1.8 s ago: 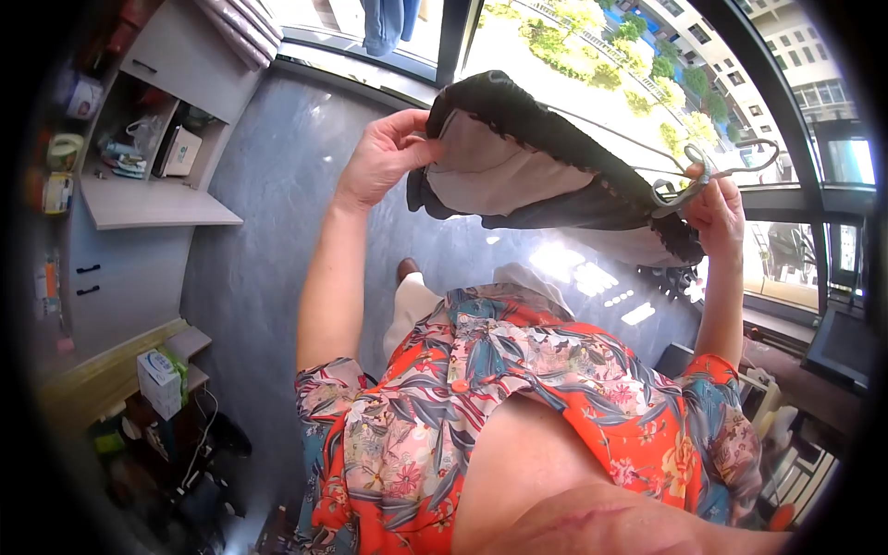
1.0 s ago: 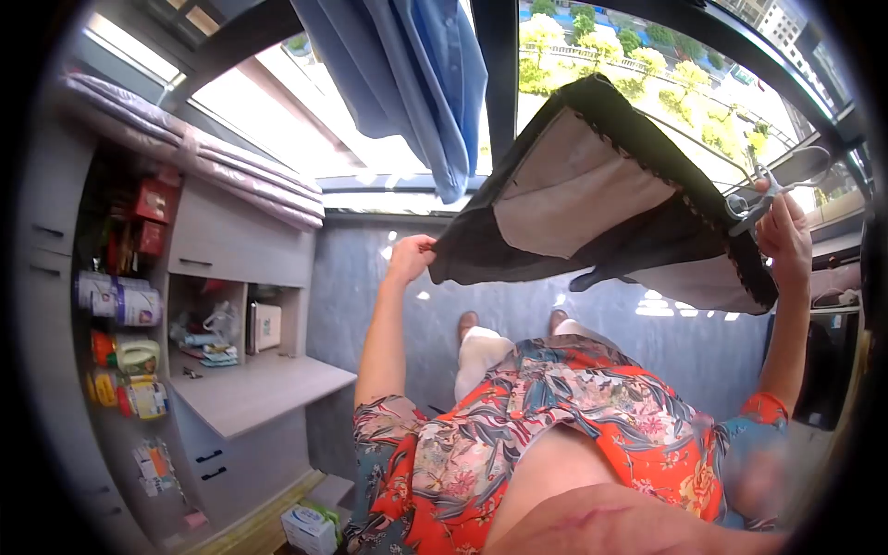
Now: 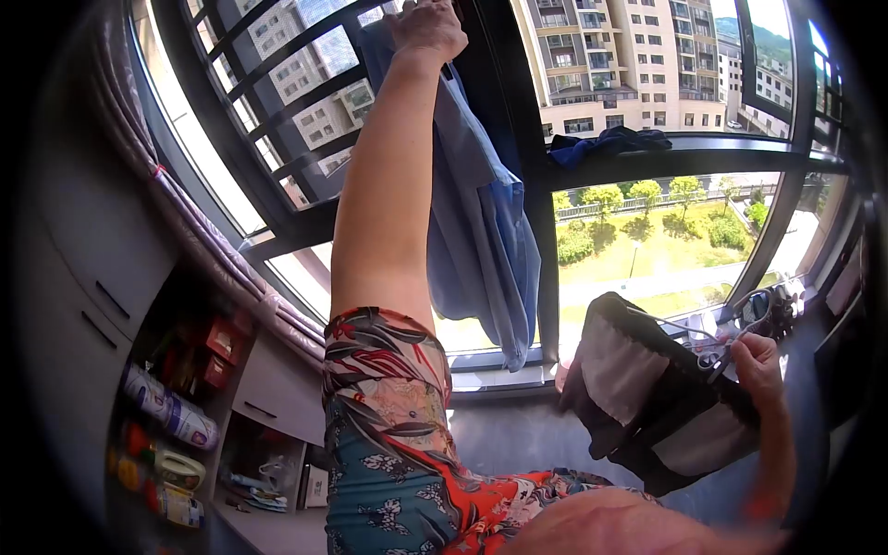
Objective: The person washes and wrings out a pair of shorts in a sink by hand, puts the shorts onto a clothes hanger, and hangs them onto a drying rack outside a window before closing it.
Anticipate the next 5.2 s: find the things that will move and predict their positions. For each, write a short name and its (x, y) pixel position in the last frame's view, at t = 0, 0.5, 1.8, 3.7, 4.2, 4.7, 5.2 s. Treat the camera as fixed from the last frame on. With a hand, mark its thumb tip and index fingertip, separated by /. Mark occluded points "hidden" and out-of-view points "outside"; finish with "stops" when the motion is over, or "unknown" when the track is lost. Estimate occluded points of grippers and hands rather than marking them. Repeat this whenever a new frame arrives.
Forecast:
black shorts with white pockets: (659, 395) (654, 388) (516, 282) (394, 135) (398, 85) (403, 49) (379, 44)
gray metal clothes hanger: (719, 344) (704, 341) (545, 111) hidden hidden hidden outside
dark-framed window screen: (347, 97) (327, 102) (204, 269) stops
left hand: (442, 23)/outside (409, 24)/outside (381, 380)/(342, 345) (325, 97)/(338, 92) unknown
right hand: (734, 342)/(724, 344) (721, 338)/(710, 340) (558, 111)/(548, 97) (386, 30)/(388, 38) unknown

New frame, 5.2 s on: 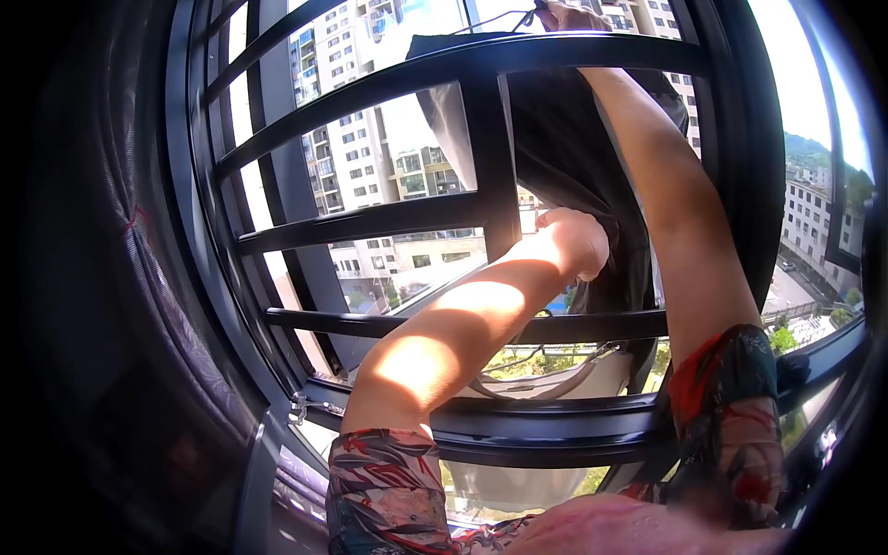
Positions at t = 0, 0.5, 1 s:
black shorts with white pockets: (569, 153) (556, 130) (544, 164)
gray metal clothes hanger: (534, 17) outside outside
left hand: (580, 274)/(584, 258) (587, 281)/(590, 261) (608, 282)/(609, 266)

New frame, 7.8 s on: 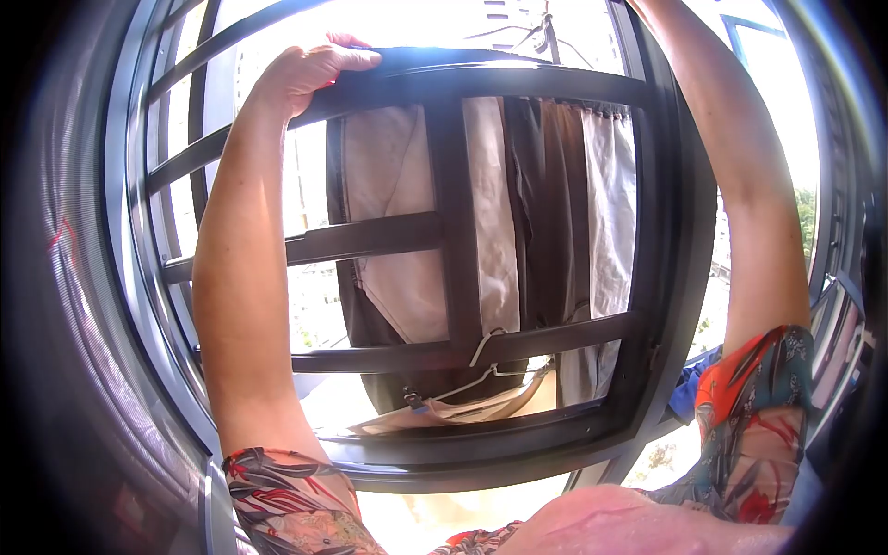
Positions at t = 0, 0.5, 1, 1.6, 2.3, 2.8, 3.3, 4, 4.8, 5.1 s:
black shorts with white pockets: hidden hidden (501, 223) (504, 312) (480, 335) (473, 350) (460, 357) (442, 365) (436, 364) (455, 369)

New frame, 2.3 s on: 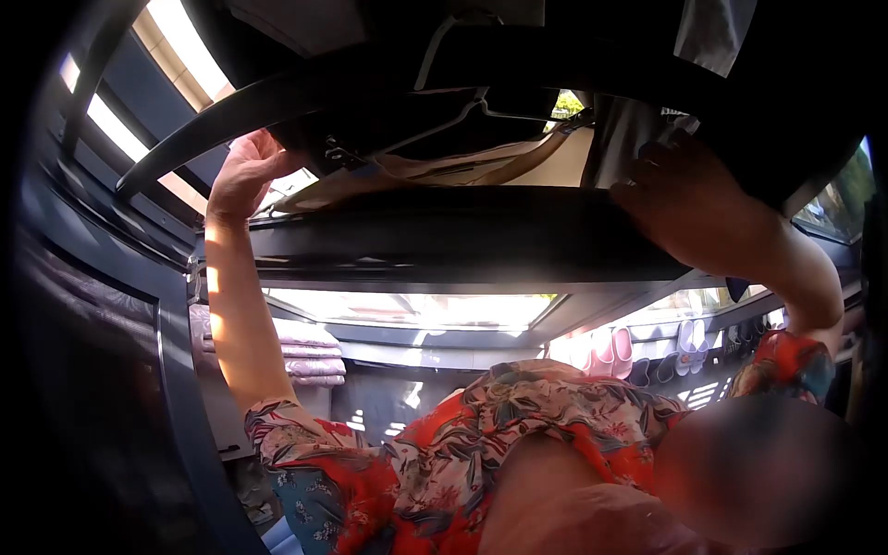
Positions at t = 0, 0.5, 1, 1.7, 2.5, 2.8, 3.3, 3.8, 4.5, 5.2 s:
black shorts with white pockets: (465, 49) (460, 78) (439, 88) (414, 100) (402, 100) (421, 106) (360, 60) (319, 88) (330, 113) (317, 104)
left hand: (293, 144)/(295, 121) (263, 112)/(262, 120) unknown
right hand: (646, 211)/(636, 189) (643, 172)/(631, 130) unknown

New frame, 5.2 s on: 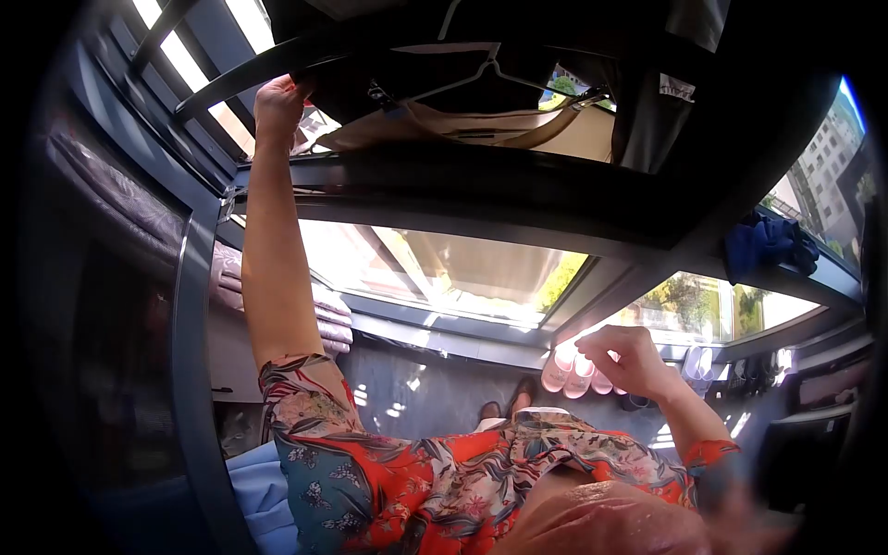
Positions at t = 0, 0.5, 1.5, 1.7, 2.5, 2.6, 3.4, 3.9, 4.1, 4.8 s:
dark-framed window screen: (125, 319) (125, 319) (105, 454) (86, 418) (84, 394) (90, 408) (377, 58) outside outside outside
left hand: (319, 77)/(320, 72) (297, 114)/(298, 106) outside outside outside outside (675, 290)/(708, 257) (710, 264)/(736, 218) unknown
right hand: (592, 352)/(582, 345) (580, 403)/(570, 397) (623, 474)/(615, 470) (620, 482)/(610, 478) (649, 455)/(643, 449) (651, 454)/(645, 449) (663, 442)/(661, 436) (660, 427)/(658, 421) (655, 427)/(652, 421) (681, 467)/(679, 460)

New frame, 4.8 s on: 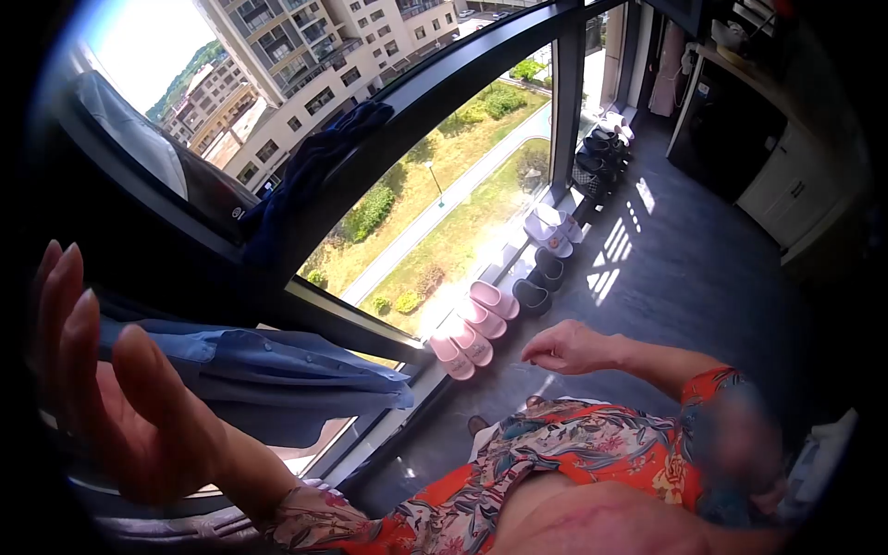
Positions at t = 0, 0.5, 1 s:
left hand: (99, 331)/(82, 277) (576, 276)/(651, 189) (791, 123)/(803, 97)
right hand: (535, 361)/(527, 358) (601, 360)/(592, 356) (738, 293)/(732, 290)

